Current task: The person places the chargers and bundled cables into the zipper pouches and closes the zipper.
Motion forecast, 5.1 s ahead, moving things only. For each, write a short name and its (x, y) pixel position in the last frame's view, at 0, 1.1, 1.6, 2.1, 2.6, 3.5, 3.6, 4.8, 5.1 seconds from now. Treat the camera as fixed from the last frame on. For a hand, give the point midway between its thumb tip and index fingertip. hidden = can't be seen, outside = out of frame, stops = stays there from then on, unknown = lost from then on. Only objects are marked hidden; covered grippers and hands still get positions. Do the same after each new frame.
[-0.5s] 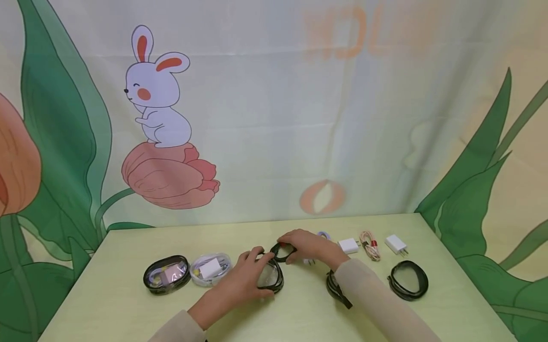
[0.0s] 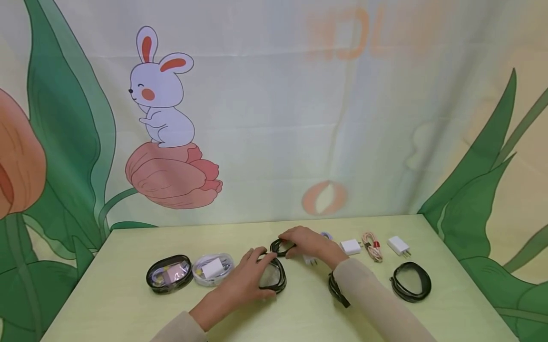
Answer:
bundled black cable with red tie: (283, 247) (286, 244) (281, 257) (276, 268) (273, 272) stops
white USB charger: (310, 259) (310, 259) (310, 259) (310, 259) (310, 259) (310, 259) (303, 251) (297, 251) (293, 252)
right hand: (274, 239) (278, 238) (273, 252) (271, 261) (266, 251) (289, 241) (295, 244) (289, 246) (286, 247)

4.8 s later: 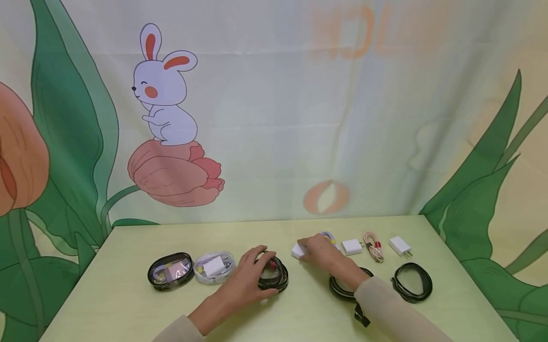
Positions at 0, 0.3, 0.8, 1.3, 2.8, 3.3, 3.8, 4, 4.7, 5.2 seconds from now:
black zipper pouch with clear lid: (272, 275) (272, 274) (273, 275) (271, 275) (271, 274) (271, 275) (272, 275) (270, 274) (270, 270) (262, 272)
white USB charger: (299, 251) (295, 251) (286, 256) (279, 263) (268, 273) (269, 276) hidden hidden hidden hidden
left hand: (271, 260) (271, 261) (271, 262) (268, 261) (267, 261) (263, 266) (274, 272) (262, 278) (271, 261) (263, 263)
right hand: (290, 245) (287, 246) (278, 246) (269, 252) (275, 248) (280, 249) stops

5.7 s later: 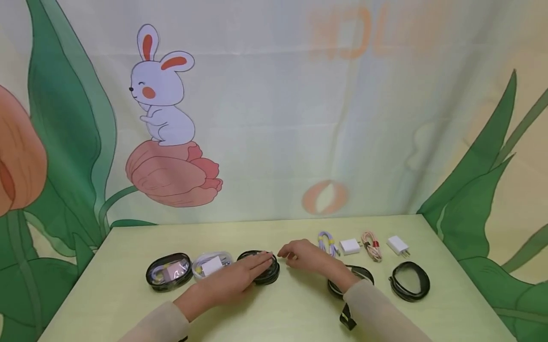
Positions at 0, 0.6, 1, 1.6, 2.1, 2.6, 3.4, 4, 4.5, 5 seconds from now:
left hand: (258, 260) (259, 260) (259, 261) (259, 262) (259, 261) (261, 260) (262, 264) (263, 269) stops
right hand: (276, 249) (268, 247) (270, 246) (268, 247) (276, 253) (277, 265) (279, 254) (276, 256) (278, 258) (279, 264)

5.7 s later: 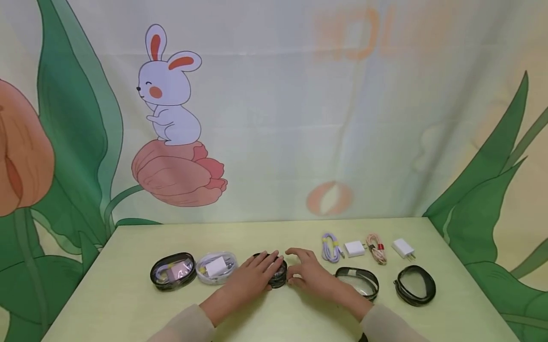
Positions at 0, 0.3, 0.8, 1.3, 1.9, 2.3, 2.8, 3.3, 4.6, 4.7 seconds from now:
black zipper pouch with clear lid: (356, 284) (356, 284) (356, 284) (356, 284) (356, 284) (356, 284) (356, 286) (338, 286) (329, 282) (327, 281)
left hand: (271, 261) (270, 259) (264, 259) (262, 257) (297, 269) (324, 271) (333, 273) (327, 278) (327, 267) (326, 265)
right hand: (282, 269) (279, 268) (276, 270) (281, 263) (327, 243) (342, 242) (341, 243) (338, 244) stops

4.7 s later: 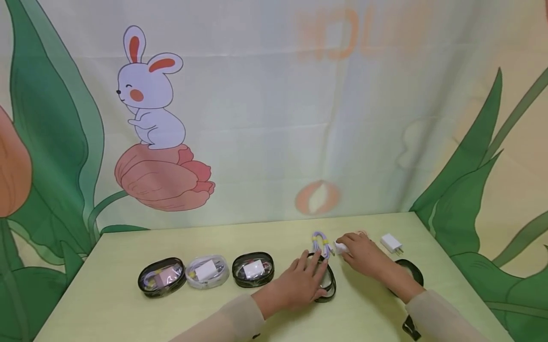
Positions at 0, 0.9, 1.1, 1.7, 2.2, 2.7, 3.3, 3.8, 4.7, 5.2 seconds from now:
black zipper pouch with clear lid: (318, 279) (306, 275) (305, 274) (302, 272) (302, 272) (304, 270) (306, 268) (306, 271) (308, 274) (309, 275)
bundled purple cable with yellow tie: (320, 244) (320, 246) (319, 244) (309, 243) (307, 245) (307, 243) (318, 251) (321, 263) (310, 272) (310, 275)
left hand: (316, 264) (305, 261) (306, 259) (301, 258) (302, 258) (302, 256) (303, 255) (301, 258) (301, 263) (302, 263)
right hand: (326, 238) (314, 235) (312, 239) (304, 242) (301, 241) (301, 237) (308, 244) (311, 252) (302, 257) (305, 257)

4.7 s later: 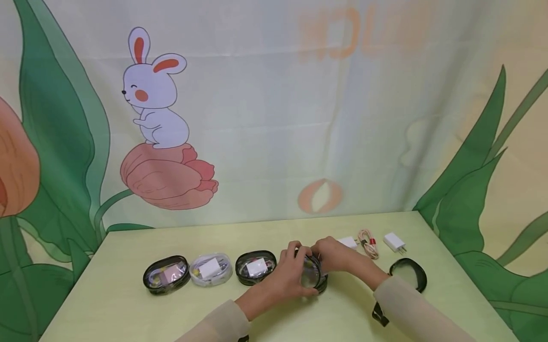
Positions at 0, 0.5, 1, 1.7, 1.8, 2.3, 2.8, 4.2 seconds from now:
right hand: (305, 255) (308, 256) (305, 263) (306, 260) (307, 264) (306, 263) (314, 244) (327, 239)

